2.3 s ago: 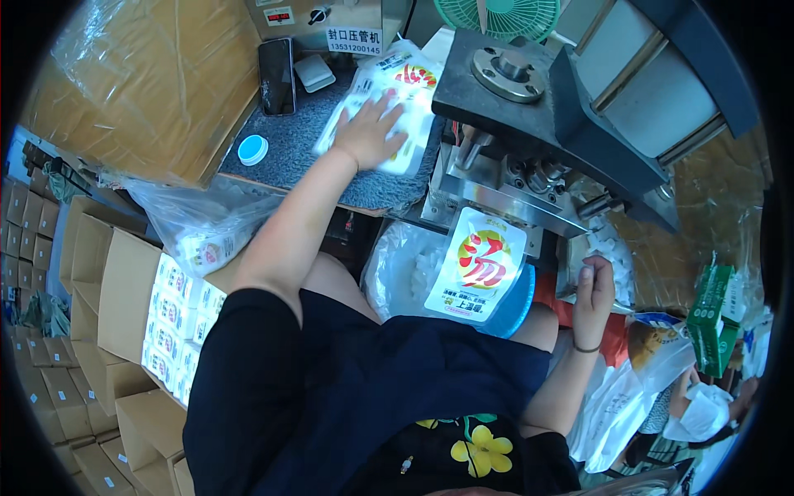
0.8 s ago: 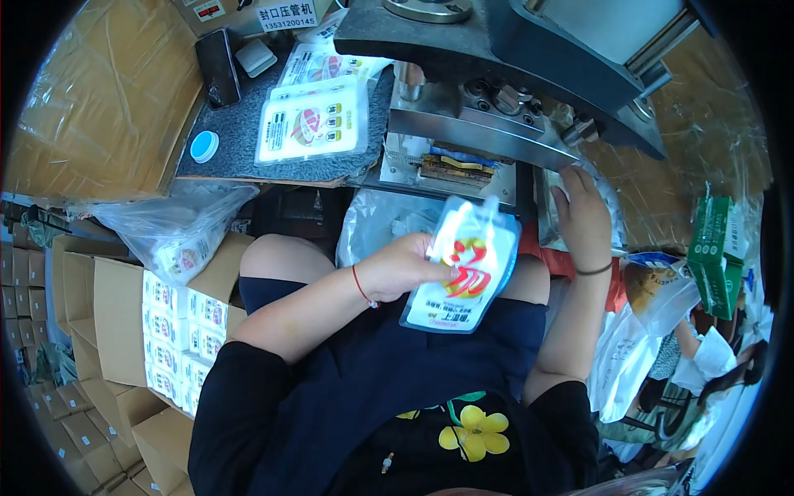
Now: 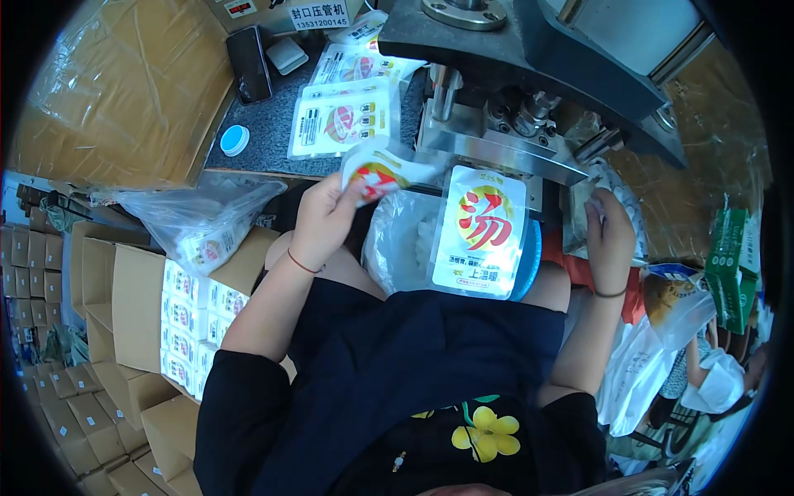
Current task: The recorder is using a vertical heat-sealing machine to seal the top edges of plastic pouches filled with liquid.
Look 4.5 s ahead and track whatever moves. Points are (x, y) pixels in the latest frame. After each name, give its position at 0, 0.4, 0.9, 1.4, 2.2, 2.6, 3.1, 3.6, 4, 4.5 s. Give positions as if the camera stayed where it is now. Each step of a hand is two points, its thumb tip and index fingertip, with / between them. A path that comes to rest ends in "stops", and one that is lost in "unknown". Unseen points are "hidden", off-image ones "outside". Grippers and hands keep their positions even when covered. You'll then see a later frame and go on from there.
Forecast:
printed plastic pouch: (382, 171) (487, 256) (478, 229) (477, 237) (477, 237) (477, 237) (477, 237) hidden hidden hidden
printed plastic pouch: (344, 120) (344, 120) (344, 120) (355, 171) (498, 282) (503, 281) (498, 299) (474, 230) (490, 226) (490, 226)
white plastic spout: (593, 205) (530, 207) hidden hidden hidden hidden hidden hidden hidden hidden
white plastic spout: hidden hidden hidden (615, 213) (532, 225) (538, 226) (543, 256) hidden hidden hidden
left hand: (365, 191)/(374, 184) (468, 257)/(471, 257) (473, 227)/(485, 214) (364, 186)/(369, 166) (488, 284)/(491, 286) (491, 283)/(493, 286) (492, 294)/(502, 296) (476, 231)/(487, 217) (436, 244)/(421, 238) (434, 304)/(431, 299)
right hand: (586, 209)/(595, 202) (540, 210)/(535, 210) (597, 211)/(604, 196) (616, 216)/(618, 203) (553, 222)/(546, 220) (555, 225)/(550, 223) (549, 248)/(551, 249) (589, 208)/(594, 189) (599, 207)/(610, 192) (617, 204)/(620, 192)

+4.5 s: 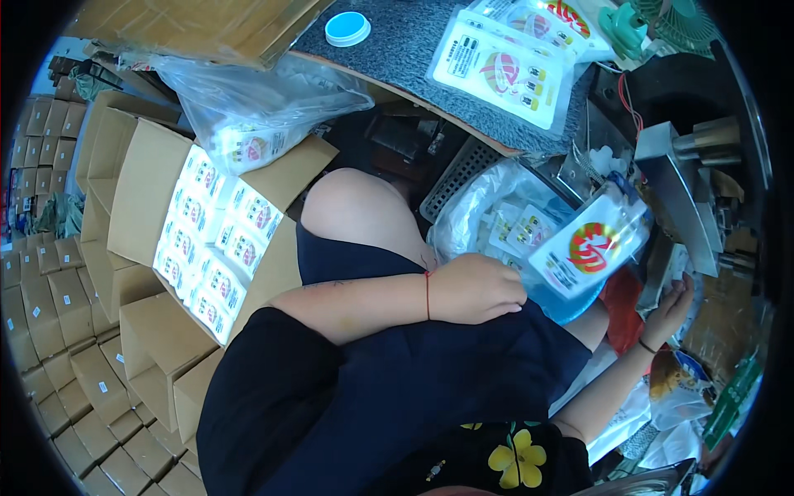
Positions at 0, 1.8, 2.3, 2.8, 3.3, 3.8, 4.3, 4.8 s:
printed plastic pouch: (501, 72) (514, 263) (550, 324) (552, 328) (560, 351) (554, 349) (570, 348) (577, 307)
white plastic spout: hidden (679, 305) hidden hidden hidden hidden (610, 332) hidden
left hand: (516, 310)/(513, 302) (516, 253)/(511, 250) (534, 287)/(536, 284) (535, 296)/(535, 287) (555, 320)/(557, 312) (551, 317)/(555, 309) (559, 339)/(560, 333) (570, 308)/(579, 298)
right hand: (679, 285)/(685, 275) (675, 309)/(679, 306) (602, 319)/(605, 309) (613, 314)/(616, 303) (612, 339)/(620, 325) (599, 337)/(606, 326) (615, 331)/(621, 323) (681, 286)/(691, 273)

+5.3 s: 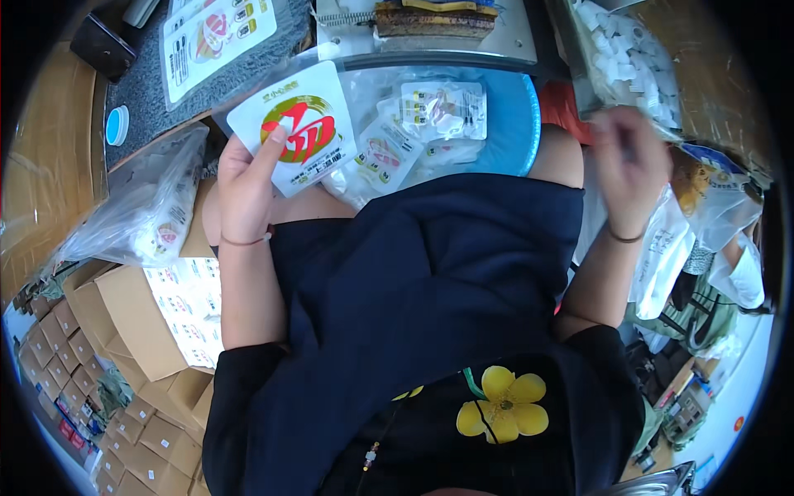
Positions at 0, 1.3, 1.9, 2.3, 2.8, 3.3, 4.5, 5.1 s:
printed plastic pouch: (295, 126) (438, 191) (456, 148) (450, 95) (450, 106) hidden hidden hidden
printed plastic pouch: (217, 37) (217, 37) (217, 37) (217, 37) (266, 60) (480, 173) (451, 111) hidden
printed plastic pouch: hidden hidden hidden hidden (198, 16) (198, 16) (192, 26) (445, 133)
white plastic spout: hidden hidden hidden hidden (595, 81) (541, 96) hidden hidden
left hand: (284, 127)/(287, 106) (425, 181)/(434, 175) (451, 156)/(468, 127) (411, 61)/(411, 51) (261, 92)/(267, 73) (470, 179)/(482, 171) (270, 12)/outside (422, 141)/(426, 137)
right hand: (591, 113)/(594, 107) (486, 133)/(484, 114) (601, 65)/(607, 42) (603, 61)/(617, 47) (617, 94)/(614, 83) (541, 87)/(552, 88) (609, 65)/(613, 48) (519, 63)/(513, 39)

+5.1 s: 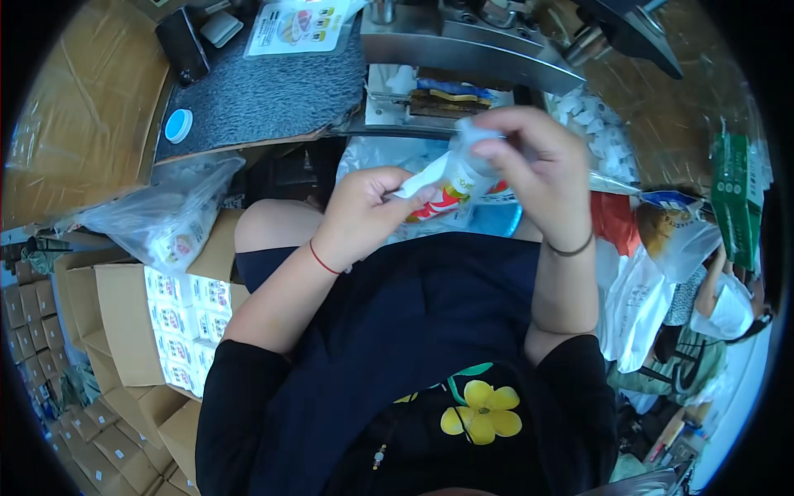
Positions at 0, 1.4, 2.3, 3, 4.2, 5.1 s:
printed plastic pouch: (295, 27) (295, 27) (350, 136) (479, 232) (446, 171) hidden
stack of printed plastic pouches: hidden outside (293, 37) stops
printed plastic pouch: hidden hidden (282, 57) (282, 57) (284, 73) (475, 223)
white plastic spout: hidden hidden (553, 151) (520, 177) hidden hidden
left hand: (427, 196)/(429, 195) outside (322, 165)/(326, 149) (474, 228)/(478, 228) (300, 63)/(279, 41) (458, 206)/(465, 211)
right hand: (492, 141)/(490, 126) (568, 134)/(572, 116) (562, 154)/(559, 140) (526, 165)/(515, 154) (568, 127)/(575, 114) (534, 154)/(527, 145)

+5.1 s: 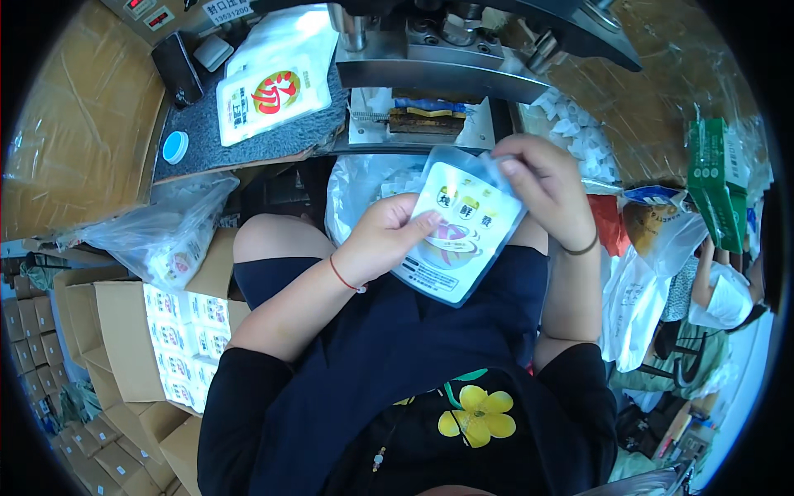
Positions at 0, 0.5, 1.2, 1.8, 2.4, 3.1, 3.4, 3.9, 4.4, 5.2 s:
printed plastic pouch: (457, 229) (466, 231) (430, 186) hidden hidden hidden hidden hidden hidden hidden
printed plastic pouch: (273, 95) (273, 95) (271, 95) (438, 204) (429, 181) (430, 182) hidden hidden hidden hidden
printed plastic pouch: hidden hidden hidden (272, 99) (272, 99) (327, 141) (436, 199) (436, 191) (429, 181) hidden
printed plastic pouch: hidden hidden hidden hidden hidden (273, 98) (273, 98) (273, 98) (291, 118) (469, 230)
white plastic spout: hidden hidden (561, 130) (472, 147) (435, 113) hidden hidden hidden hidden hidden
white plastic spout: hidden hidden hidden hidden hidden (561, 128) (459, 152) (443, 119) hidden hidden
white plastic spout: hidden hidden hidden hidden hidden hidden hidden hidden (530, 168) (490, 166)
left hand: (439, 214)/(447, 219) (455, 238)/(468, 228) (301, 107)/(277, 82) (423, 217)/(422, 214) (428, 194)/(442, 182) (313, 167)/(318, 152) (412, 207)/(416, 204) (436, 198)/(447, 183) (311, 143)/(297, 110) (452, 226)/(456, 229)
right hand: (507, 160)/(501, 152) (517, 156)/(508, 144) (557, 137)/(563, 123) (484, 157)/(480, 140) (549, 131)/(547, 114) (559, 140)/(556, 122) (482, 161)/(481, 150) (558, 143)/(557, 135) (529, 171)/(525, 159) (496, 159)/(502, 152)

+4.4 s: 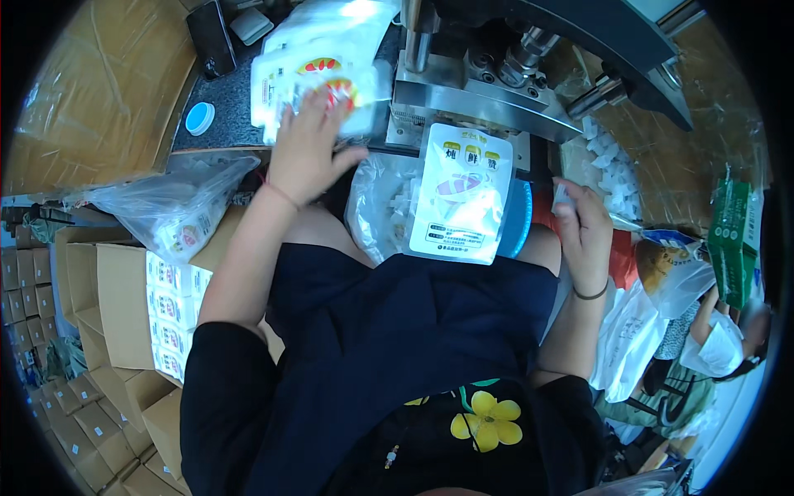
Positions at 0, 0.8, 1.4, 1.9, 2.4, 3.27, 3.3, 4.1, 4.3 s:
printed plastic pouch: (325, 105) (495, 249) (499, 259) (478, 233) (460, 194) hidden hidden hidden hidden
printed plastic pouch: (308, 71) (308, 71) (308, 71) (308, 71) (310, 82) (493, 247) (488, 242) (464, 198) (464, 198)
printed plastic pouch: hidden hidden hidden hidden hidden (311, 81) (311, 81) (327, 133) (445, 188)
white plastic spout: (562, 195) (527, 189) (536, 212) (505, 173) hidden hidden hidden hidden hidden
white plastic spout: hidden hidden hidden hidden hidden hidden hidden (579, 171) (504, 179)
left hand: (342, 134)/(332, 97) (478, 242)/(480, 244) (488, 249)/(498, 257) (473, 238)/(485, 230) (362, 103)/(333, 76) (476, 246)/(482, 246) (475, 244)/(483, 241) (342, 157)/(344, 134) (414, 195)/(411, 193)
right hand: (561, 198)/(558, 186) (535, 184)/(540, 177) (537, 204)/(542, 197) (598, 168)/(612, 149) (589, 159)/(593, 146) (534, 184)/(526, 175) (546, 175)/(545, 165) (577, 184)/(578, 163) (510, 180)/(508, 169)

